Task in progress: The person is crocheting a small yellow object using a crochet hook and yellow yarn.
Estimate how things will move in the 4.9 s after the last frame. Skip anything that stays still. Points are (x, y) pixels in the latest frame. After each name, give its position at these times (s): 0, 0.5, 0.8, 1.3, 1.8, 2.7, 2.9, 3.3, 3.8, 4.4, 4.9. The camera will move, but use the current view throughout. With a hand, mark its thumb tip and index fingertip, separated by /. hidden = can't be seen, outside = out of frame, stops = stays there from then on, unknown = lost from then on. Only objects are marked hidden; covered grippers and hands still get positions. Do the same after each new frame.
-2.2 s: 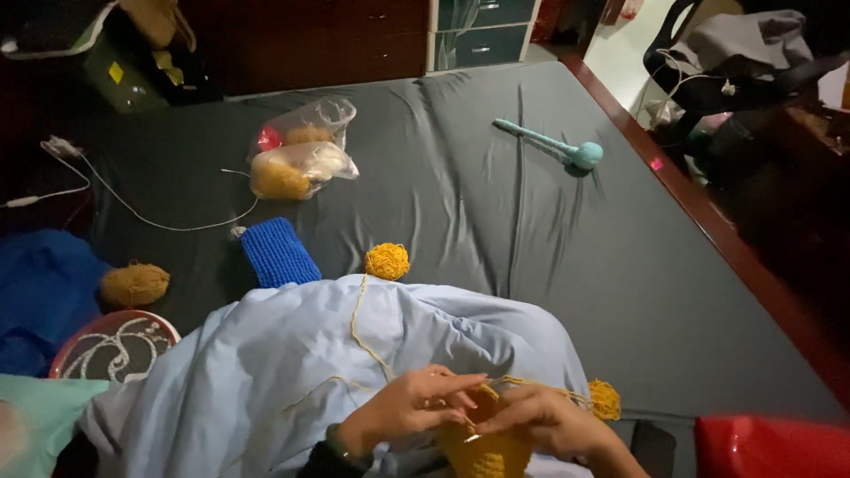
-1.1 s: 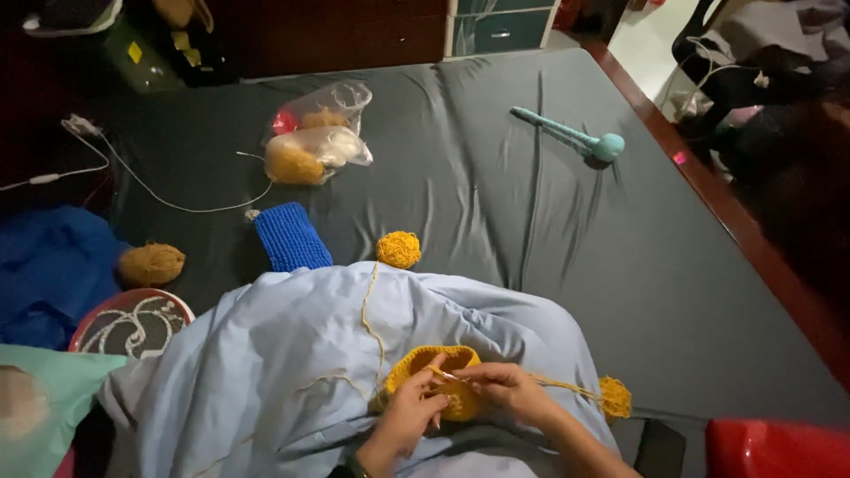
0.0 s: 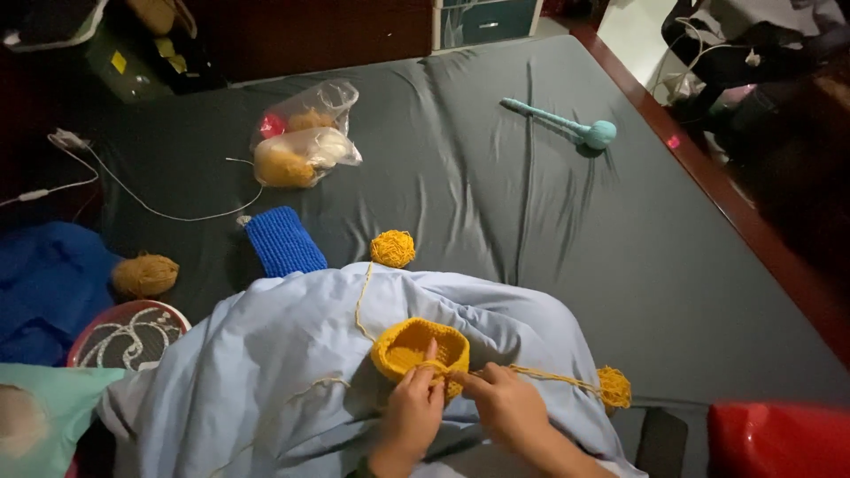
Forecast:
yellow crocheted piece: (421, 353) (432, 367) (436, 376) (440, 374) (453, 362) (455, 405) (455, 401) (448, 406) (442, 422) (449, 408) (428, 371)
metal crochet hook: (449, 376) (444, 385) (457, 391) (456, 389) (462, 395) (463, 397) (474, 394) (474, 400) (486, 419) (451, 408) (451, 387)
left hand: (441, 383)/(435, 346) (437, 392)/(433, 343) (433, 398)/(442, 370) (442, 405)/(456, 373) (455, 400)/(450, 349) (461, 414)/(463, 365) (467, 415)/(461, 343) (458, 422)/(475, 354) (451, 438)/(438, 425) (435, 421)/(464, 390) (443, 400)/(451, 359)
right hand: (471, 396)/(451, 377) (463, 396)/(458, 394) (478, 414)/(474, 391) (477, 406)/(458, 386) (478, 407)/(477, 390) (496, 406)/(485, 403) (492, 406)/(492, 395) (496, 408)/(491, 400) (507, 411)/(517, 420) (482, 412)/(460, 406) (490, 396)/(454, 386)

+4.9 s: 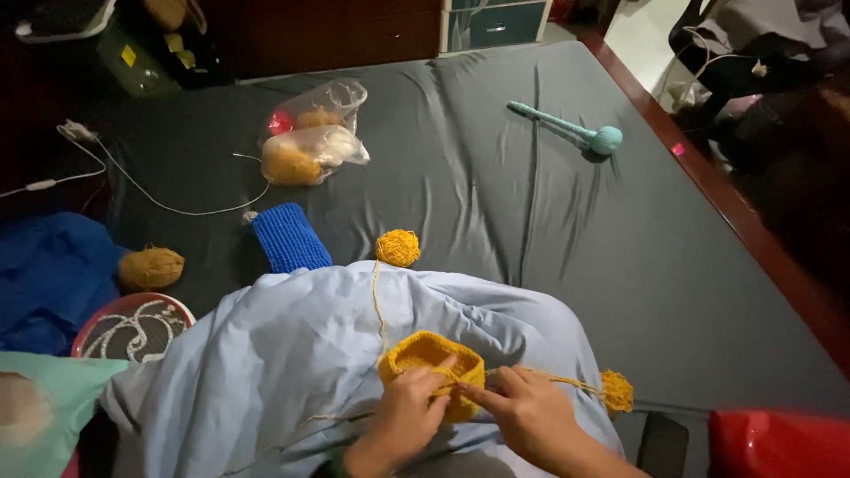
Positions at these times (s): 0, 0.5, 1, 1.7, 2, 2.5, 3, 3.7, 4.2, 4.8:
yellow crocheted piece: (433, 369) (433, 362) (450, 365) (453, 384) (451, 396) (449, 416) (465, 426) (434, 371) (445, 369) (450, 375)
metal crochet hook: (456, 385) (449, 385) (460, 391) (465, 392) (475, 393) (490, 417) (457, 401) (454, 383) (449, 390) (457, 389)
left hand: (447, 398)/(456, 358) (446, 393)/(437, 393) (442, 405)/(458, 380) (457, 410)/(455, 352) (447, 421)/(473, 355) (443, 439)/(437, 427) (442, 427)/(472, 404) (446, 391)/(453, 365) (454, 402)/(453, 363) (449, 402)/(458, 361)
right hand: (495, 396)/(459, 385) (465, 392)/(461, 391) (500, 416)/(469, 378) (492, 405)/(484, 391) (497, 402)/(488, 393) (505, 420)/(518, 418) (487, 407)/(459, 398) (497, 402)/(462, 382) (471, 401)/(468, 397) (495, 417)/(467, 389)

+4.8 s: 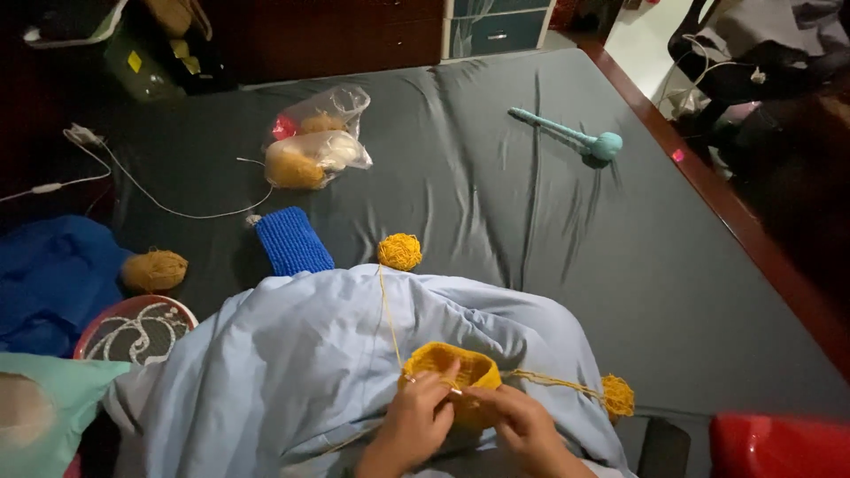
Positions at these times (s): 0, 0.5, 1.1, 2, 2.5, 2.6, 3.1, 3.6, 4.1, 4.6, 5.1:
yellow crocheted piece: (452, 377) (452, 369) (460, 413) (470, 419) (447, 437) (458, 440) (463, 434) (457, 417) (437, 380) (455, 423) (446, 375)
metal crochet hook: (458, 392) (459, 399) (467, 396) (454, 401) (466, 449) (462, 421) (461, 411) (462, 403) (451, 366) (477, 397) (465, 382)
left hand: (450, 404)/(460, 363) (456, 417)/(462, 365) (453, 417)/(464, 363) (456, 417)/(476, 402) (403, 435)/(406, 388) (429, 427)/(428, 372) (439, 421)/(444, 417) (441, 417)/(440, 408) (458, 390)/(432, 342) (438, 405)/(441, 398) (462, 407)/(463, 392)
right hand: (496, 419)/(468, 391) (480, 416)/(471, 409) (488, 415)/(488, 402) (481, 413)/(464, 395) (514, 455)/(479, 434) (498, 428)/(466, 413) (498, 409)/(471, 404) (509, 412)/(472, 400) (465, 382)/(475, 378) (498, 405)/(494, 404) (484, 403)/(477, 387)

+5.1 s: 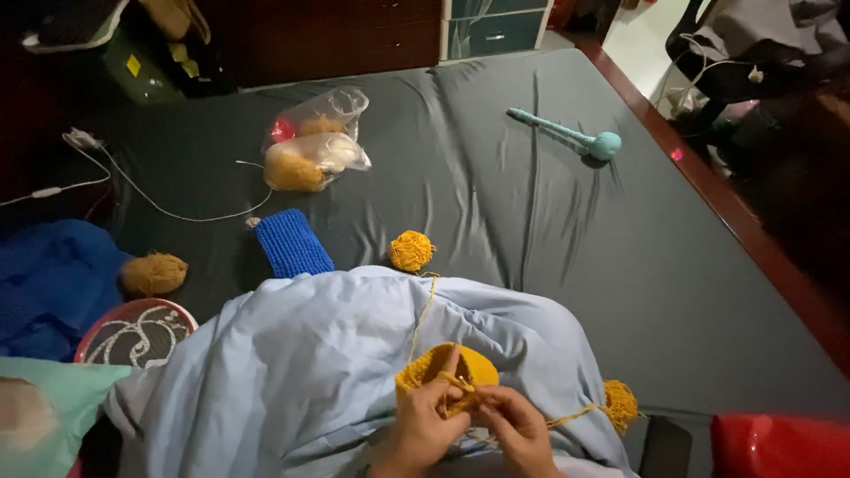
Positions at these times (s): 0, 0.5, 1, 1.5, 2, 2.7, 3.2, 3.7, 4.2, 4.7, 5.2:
yellow crocheted piece: (448, 380) (469, 430) (486, 430) (486, 431) (478, 447) (478, 451) (480, 449) stops
metal crochet hook: (466, 386) (480, 400) (499, 410) (495, 392) (492, 406) (498, 419) (494, 411) (493, 414) (491, 413) (495, 418) (493, 421)
left hand: (464, 412)/(464, 397) (448, 432)/(434, 411) (457, 429)/(461, 420) (455, 412)/(446, 399) (450, 434)/(445, 413) (448, 438)/(454, 430) (467, 427)/(449, 430) (469, 429)/(466, 430) (477, 434)/(455, 423) (476, 432)/(447, 424) (485, 432)/(452, 424)
right hand: (485, 408)/(478, 392) (503, 409)/(494, 403) (515, 409)/(514, 410) (502, 395)/(487, 379) (531, 399)/(507, 404) (518, 414)/(512, 419) (516, 409)/(510, 408) (512, 419)/(506, 416) (506, 419)/(500, 412) (512, 421)/(507, 416) (505, 429)/(509, 427)

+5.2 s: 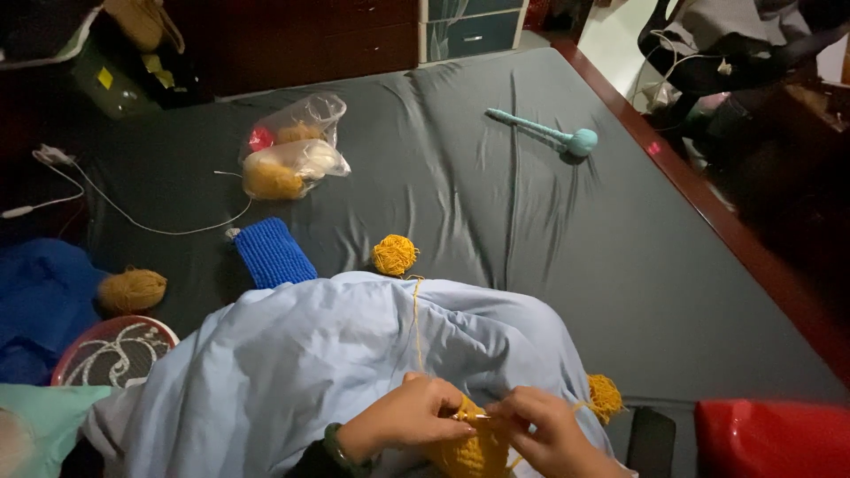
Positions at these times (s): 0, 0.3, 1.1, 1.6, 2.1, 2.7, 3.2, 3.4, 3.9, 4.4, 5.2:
yellow crocheted piece: (471, 442) (472, 439) (469, 435) (466, 437) (466, 437) (470, 438) (464, 395) (461, 405) (456, 405) (437, 353) (452, 377)
metal crochet hook: (481, 417) (480, 409) (487, 418) (477, 416) (488, 422) (464, 395) (459, 380) (461, 381) (452, 391) (450, 354) (453, 383)
left hand: (472, 428)/(440, 422) (473, 430)/(462, 424) (454, 446)/(443, 421) (451, 444)/(443, 426) (449, 452)/(448, 439) (476, 426)/(462, 420) (440, 403)/(450, 397) (448, 402)/(441, 402) (446, 402)/(447, 390) (456, 379)/(440, 350) (440, 400)/(451, 387)
right hand: (492, 424)/(496, 422) (497, 413)/(491, 411) (508, 411)/(500, 409) (498, 412)/(493, 408) (506, 418)/(500, 414) (493, 402)/(467, 394) (489, 386)/(467, 381) (487, 390)/(468, 382) (499, 397)/(463, 389) (464, 372)/(468, 370) (491, 404)/(465, 382)

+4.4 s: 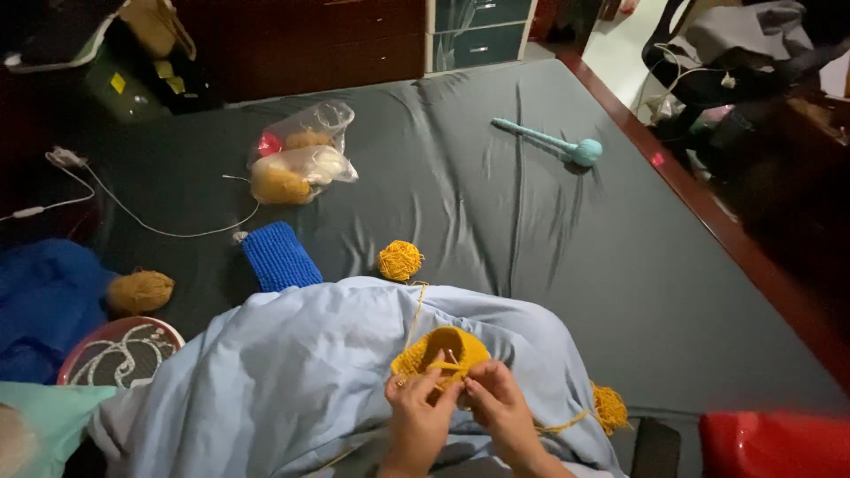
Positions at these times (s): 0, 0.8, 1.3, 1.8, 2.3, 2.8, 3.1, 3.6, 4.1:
yellow crocheted piece: (441, 361) (456, 386) (449, 392) (445, 395) (458, 409) (463, 428) (463, 437) (462, 429) (494, 437)
metal crochet hook: (454, 362) (458, 391) (451, 388) (454, 394) (458, 398) (464, 406) (473, 405) (482, 415) (484, 406)
left hand: (460, 387)/(445, 358) (444, 409)/(455, 396) (447, 404)/(443, 364) (448, 409)/(447, 366) (446, 423)/(446, 401) (449, 422)/(456, 413) (448, 419)/(438, 411) (440, 433)/(444, 421) (478, 419)/(472, 419)
right hand: (468, 381)/(472, 379) (496, 413)/(470, 390) (482, 409)/(462, 390) (475, 412)/(465, 398) (481, 409)/(478, 400) (494, 414)/(484, 407) (492, 412)/(488, 406) (515, 414)/(499, 412) (486, 425)/(487, 408)

